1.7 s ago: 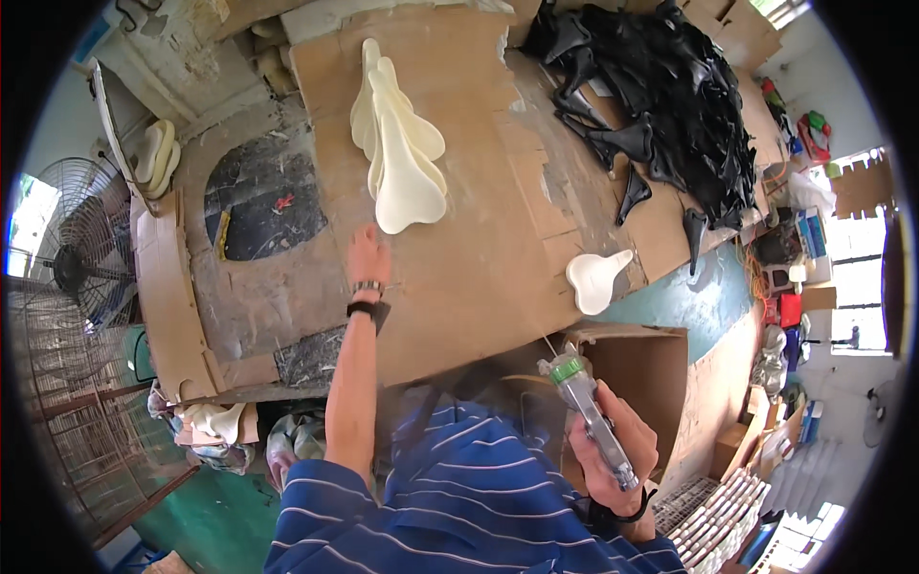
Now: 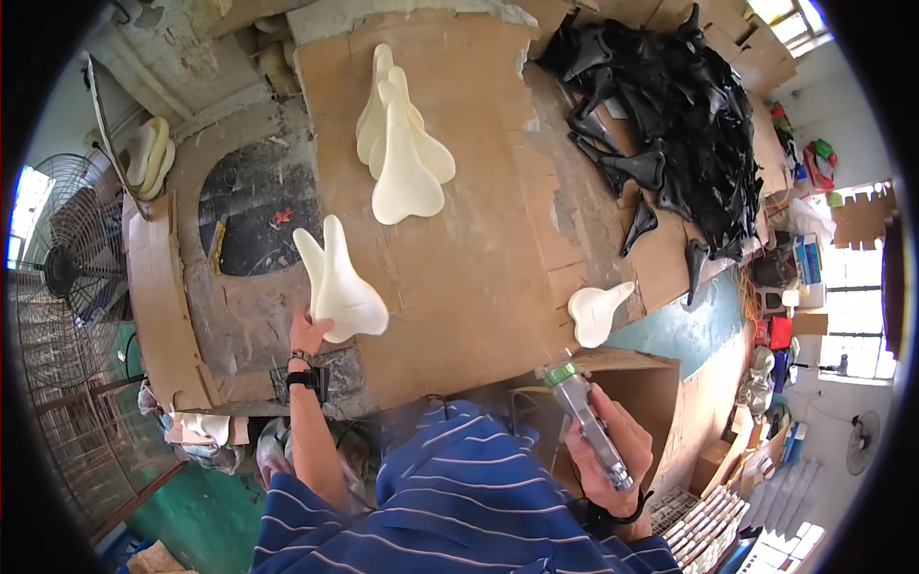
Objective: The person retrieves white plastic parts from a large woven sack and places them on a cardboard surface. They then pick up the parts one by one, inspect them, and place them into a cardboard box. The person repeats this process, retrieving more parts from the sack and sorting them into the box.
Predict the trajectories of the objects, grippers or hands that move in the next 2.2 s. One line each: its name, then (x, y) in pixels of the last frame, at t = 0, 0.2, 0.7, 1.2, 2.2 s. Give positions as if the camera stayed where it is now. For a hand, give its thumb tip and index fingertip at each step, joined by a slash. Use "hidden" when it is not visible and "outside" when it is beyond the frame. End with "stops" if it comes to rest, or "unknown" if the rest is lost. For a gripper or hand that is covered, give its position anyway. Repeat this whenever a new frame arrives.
metal spray gun with green collar: (589, 423) (599, 419) (574, 441) (568, 420) (579, 425)
bunch of white saddle-shaped parts: (340, 290) (364, 247) (372, 176) (374, 230) (438, 177)
left hand: (326, 319)/(317, 311) (345, 283)/(337, 273) (361, 217)/(350, 196) (355, 268)/(340, 246) (395, 207)/(390, 176)
right hand: (571, 432)/(593, 387) (575, 435)/(604, 388) (561, 459)/(579, 411) (558, 439)/(574, 390) (564, 440)/(586, 394)

